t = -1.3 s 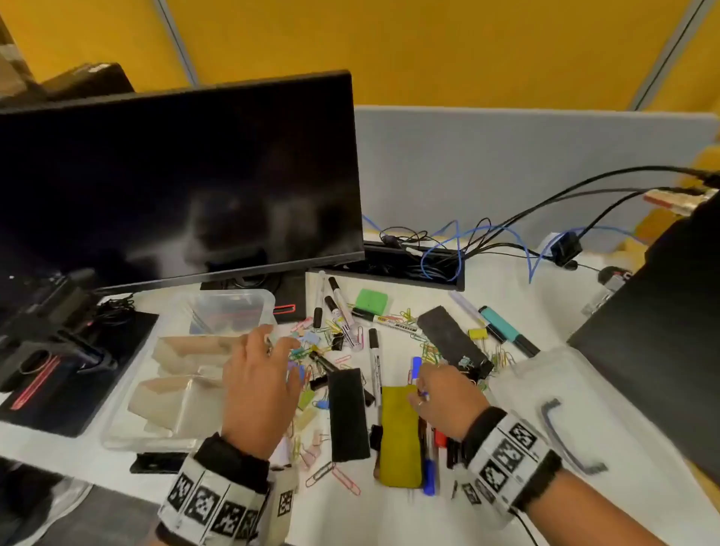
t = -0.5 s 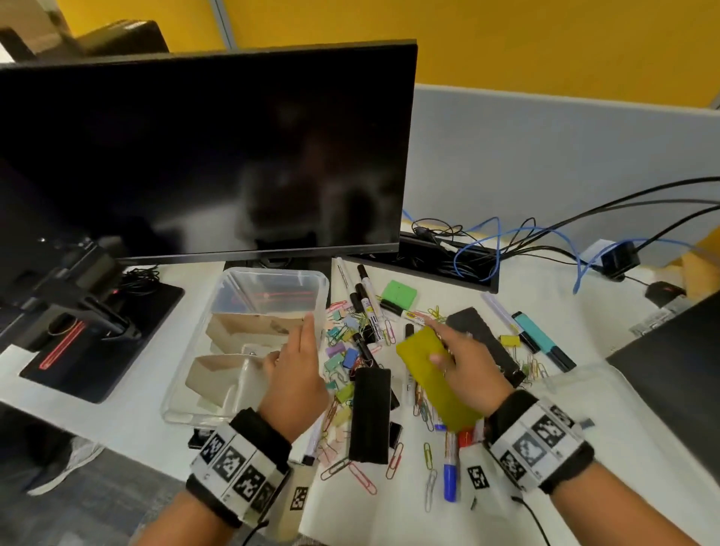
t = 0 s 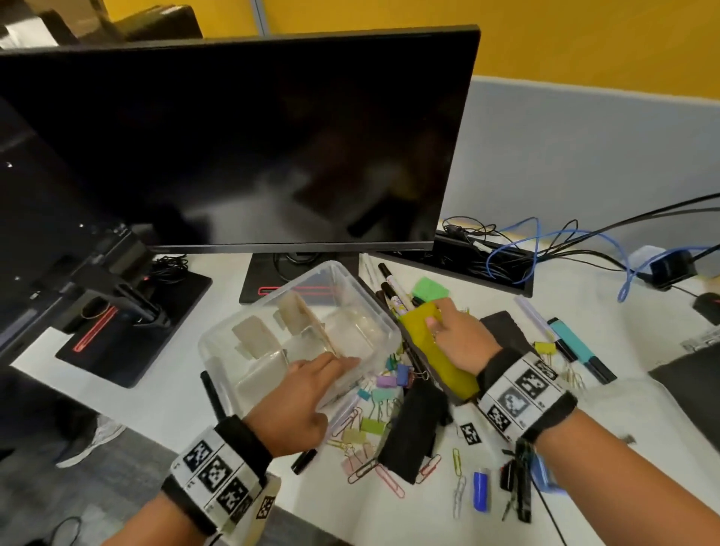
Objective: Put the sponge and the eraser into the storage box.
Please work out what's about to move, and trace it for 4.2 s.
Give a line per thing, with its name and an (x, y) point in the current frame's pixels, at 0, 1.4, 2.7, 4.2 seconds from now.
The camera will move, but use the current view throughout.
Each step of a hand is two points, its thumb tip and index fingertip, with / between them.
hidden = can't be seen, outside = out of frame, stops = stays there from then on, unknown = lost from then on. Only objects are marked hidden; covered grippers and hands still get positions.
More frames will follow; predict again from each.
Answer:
yellow sponge: (436, 351) (487, 362) (349, 327) (334, 317)
black eraser with purple-orange label: (413, 430) (414, 436) (412, 435) (283, 281)
left hand: (323, 410)/(362, 355) (426, 384)/(421, 381) (353, 398)/(333, 352) (259, 262)/(252, 269)
right hand: (427, 314)/(430, 304) (482, 324)/(473, 304) (423, 434)/(393, 384) (341, 338)/(351, 348)

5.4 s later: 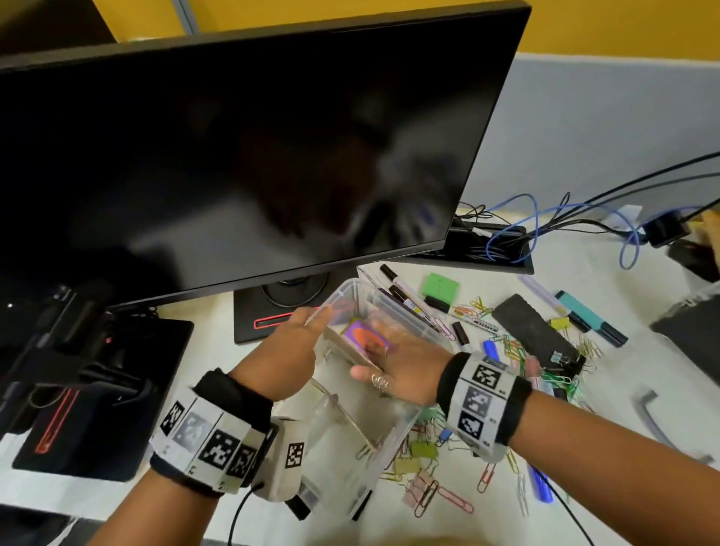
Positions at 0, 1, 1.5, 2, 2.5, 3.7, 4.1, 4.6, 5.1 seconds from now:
clear plastic storage box: (354, 400) (366, 397) (382, 413) (352, 401) (353, 402) (354, 400) (348, 406) (346, 404) (390, 392)
black eraser with purple-orange label: (367, 340) (397, 361) (397, 361) (397, 361) hidden hidden hidden hidden hidden
blue and black eraser: (538, 334) (536, 322) (485, 291) (379, 310) (370, 344) (393, 357) stops
green sharpener: (440, 288) (440, 288) (440, 288) (440, 288) (440, 288) (367, 315) (358, 326) (363, 333) (384, 335)
left hand: (303, 346)/(336, 297) (338, 336)/(337, 301) (420, 322)/(441, 283) (285, 335)/(326, 295) (295, 333)/(322, 299) (313, 339)/(328, 292) (300, 334)/(326, 286) (306, 333)/(326, 291) (410, 376)/(416, 332)
right hand: (357, 373)/(358, 347) (504, 306)/(531, 282) (517, 266)/(526, 258) (433, 336)/(405, 322) (399, 369)/(397, 366) (375, 344)/(373, 315) (382, 334)/(353, 325) (388, 341)/(363, 325) (574, 305)/(566, 298)

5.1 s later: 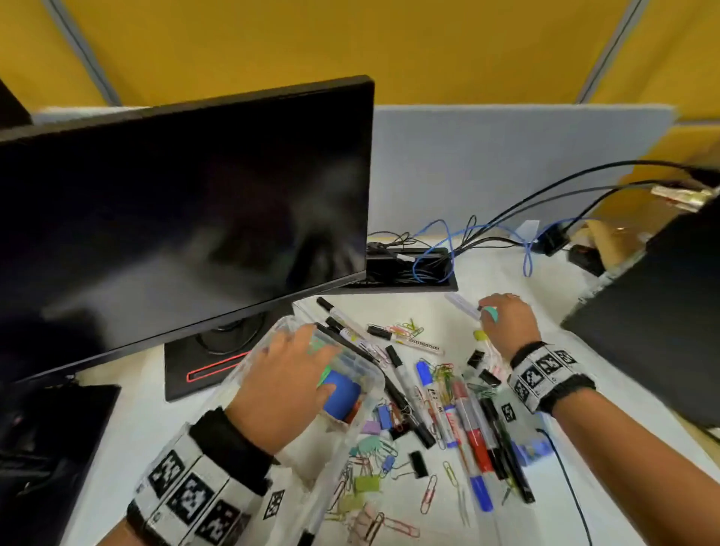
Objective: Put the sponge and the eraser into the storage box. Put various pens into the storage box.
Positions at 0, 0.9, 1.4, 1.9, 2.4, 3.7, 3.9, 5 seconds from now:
clear plastic storage box: (306, 428) (275, 409) (280, 410) (247, 432) stops
blue sharpener: (536, 447) (526, 439) (431, 372) (361, 391) (309, 404) (297, 396) stops
bunch of black and white markers: hidden hidden hidden hidden hidden hidden (401, 381) (347, 314)
bunch of blue, red and black markers: hidden hidden hidden hidden hidden (422, 366) (451, 343) (466, 325)
left hand: (332, 408)/(337, 363) (346, 453)/(354, 394) (335, 418)/(310, 357) (262, 422)/(253, 357) (246, 426)/(244, 355) (359, 479)/(352, 463) (408, 396)/(395, 385) (373, 333)/(355, 316)
right hand: (485, 316)/(480, 310) (533, 446)/(494, 406) (412, 391)/(404, 366) (310, 383)/(304, 381) (319, 394)/(308, 386) (428, 390)/(426, 352) (449, 363)/(444, 346) (459, 344)/(485, 343)

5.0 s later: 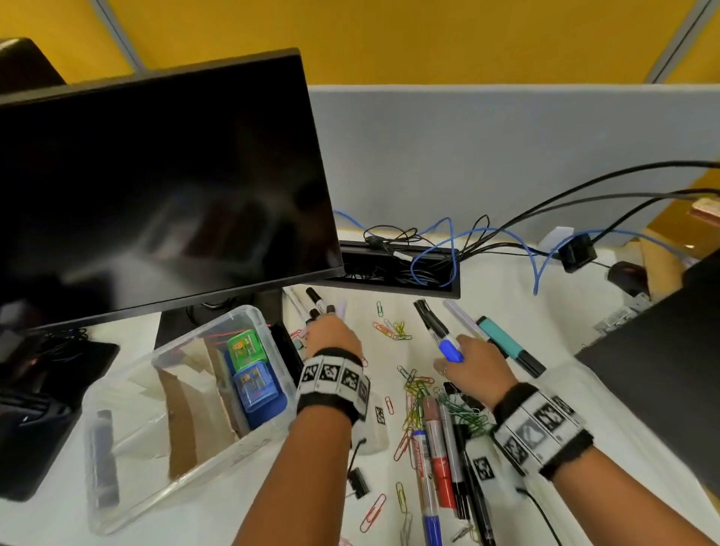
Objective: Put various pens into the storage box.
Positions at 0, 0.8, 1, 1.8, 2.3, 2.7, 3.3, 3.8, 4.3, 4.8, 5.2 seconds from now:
bunch of black and white markers: (324, 310) (349, 349) (338, 345) (135, 378) (182, 395) (179, 417) hidden hidden (192, 425) stops
bunch of blue, red and black markers: (443, 341) (444, 430) (440, 430) (319, 390) (223, 375) (216, 367) (183, 402) (186, 402) (189, 425) stops
white marker with black cap: hidden (329, 307) (329, 307) (329, 307) (329, 307) (329, 307) (329, 307) (329, 307) (329, 307) (326, 303) (200, 413)
left hand: (347, 333)/(335, 313) (362, 340)/(348, 349) (340, 314)/(335, 321) (164, 345)/(164, 353) (201, 374)/(199, 380) (181, 367)/(194, 363) (122, 391)/(156, 340) (127, 393)/(149, 336) (193, 377)/(194, 322) (168, 378)/(202, 321) (153, 380)/(201, 321)
right hand: (434, 360)/(459, 365) (438, 448)/(459, 458) (442, 446)/(458, 456) (307, 400)/(322, 415) (216, 377)/(220, 396) (207, 368)/(212, 386) (169, 405)/(191, 385) (172, 407)/(188, 361) (344, 306)/(344, 309) (350, 313)/(351, 305) (214, 438)/(201, 435)

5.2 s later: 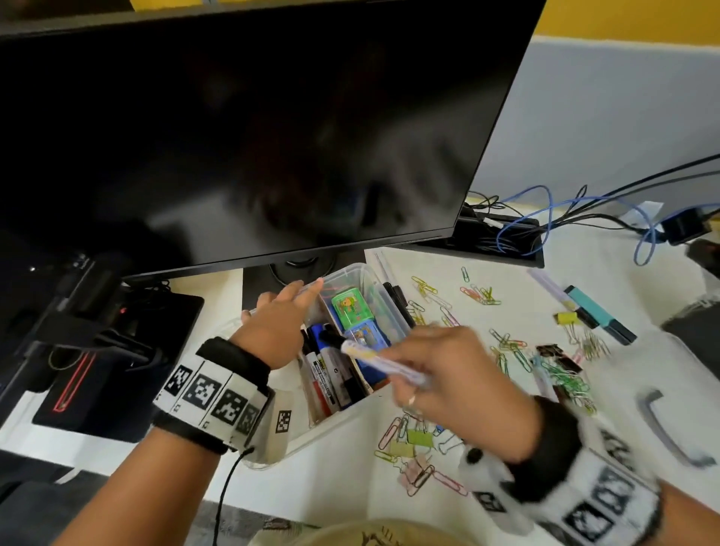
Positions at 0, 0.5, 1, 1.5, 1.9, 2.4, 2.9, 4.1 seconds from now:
white marker with black cap: (374, 358) (314, 362) hidden hidden hidden hidden hidden hidden
blue-capped marker: (527, 441) (527, 441) (527, 441) (527, 441) (527, 441) (527, 441) (527, 441) (319, 362)
bunch of black and grey pens: (572, 440) (572, 440) (569, 406) (583, 386) (619, 287) (568, 288) (562, 299) (415, 302)
teal highlighter: (600, 314) (600, 314) (600, 314) (600, 314) (600, 314) hidden hidden (429, 351)
thin white pen: (386, 268) (386, 268) (386, 268) (386, 268) (398, 263) (414, 256) (543, 404) (300, 310)
left hand: (281, 329)/(320, 274) (284, 327)/(316, 275) (346, 307)/(375, 257) (462, 311)/(451, 290) (432, 306)/(421, 292) (433, 295)/(410, 284) (532, 401)/(524, 398) (321, 342)/(321, 353)
right hand: (396, 380)/(378, 378) (325, 394)/(326, 388) (563, 423)/(584, 412) (577, 414)/(581, 388) (608, 306)/(614, 300) (555, 297)/(574, 298) (561, 315)/(571, 304) (395, 306)/(400, 289)

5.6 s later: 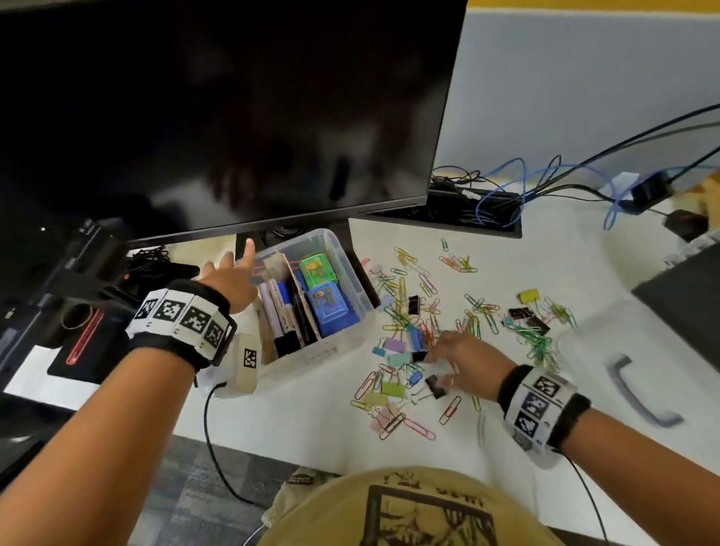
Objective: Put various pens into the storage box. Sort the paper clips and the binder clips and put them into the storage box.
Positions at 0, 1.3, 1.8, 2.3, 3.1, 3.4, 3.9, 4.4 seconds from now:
handful of colored paper clips: hidden (488, 312) hidden hidden (458, 336) (416, 287) (178, 296) (200, 343)
handful of mostly green paper clips: (538, 343) (538, 343) (538, 343) (538, 343) (531, 359) (523, 336) (271, 314) (207, 332)
left hand: (255, 291)/(247, 241) (462, 339)/(483, 324) (479, 325)/(489, 309) (469, 328)/(486, 316) (463, 313)/(480, 318) (426, 298)/(435, 285) (199, 312)/(187, 296) (190, 342)/(224, 328)
right hand: (436, 379)/(423, 358) (563, 333)/(562, 305) (569, 333)/(557, 327) (621, 436)/(591, 423) (541, 372)/(529, 345) (528, 363)/(509, 333) (265, 318)/(260, 307) (196, 327)/(207, 295)

